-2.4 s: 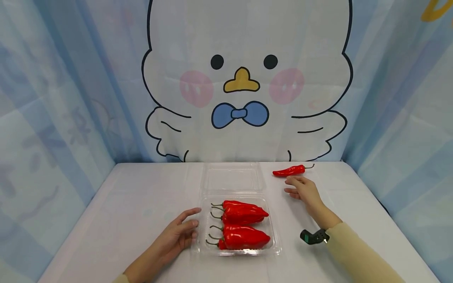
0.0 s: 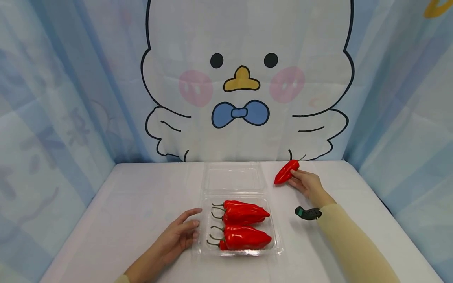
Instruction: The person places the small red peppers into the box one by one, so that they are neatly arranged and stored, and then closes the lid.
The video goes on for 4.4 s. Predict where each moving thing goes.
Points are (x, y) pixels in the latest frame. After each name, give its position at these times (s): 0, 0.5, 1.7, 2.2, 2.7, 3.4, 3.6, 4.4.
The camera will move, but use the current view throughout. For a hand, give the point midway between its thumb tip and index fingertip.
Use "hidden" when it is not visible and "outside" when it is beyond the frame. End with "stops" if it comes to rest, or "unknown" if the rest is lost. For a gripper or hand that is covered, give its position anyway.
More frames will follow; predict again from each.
small red pepper: (287, 172) (279, 173) (248, 193) (243, 205) (239, 217) (239, 222) (239, 223) (244, 221)
right hand: (295, 170) (285, 168) (255, 183) (247, 199) (241, 214) (239, 219) (239, 219) (257, 203)

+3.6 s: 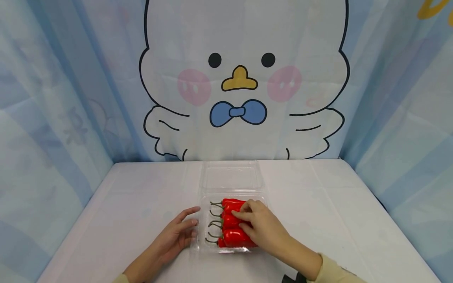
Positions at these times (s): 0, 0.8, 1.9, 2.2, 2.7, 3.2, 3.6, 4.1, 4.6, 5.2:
left hand: (200, 213) (198, 209) (204, 189) (204, 187) (202, 185) (200, 186) (200, 189) (199, 196) (196, 238) unknown
right hand: (237, 217) (256, 201) (265, 189) (263, 188) (264, 184) (263, 186) (265, 187) (269, 202) (278, 242) unknown

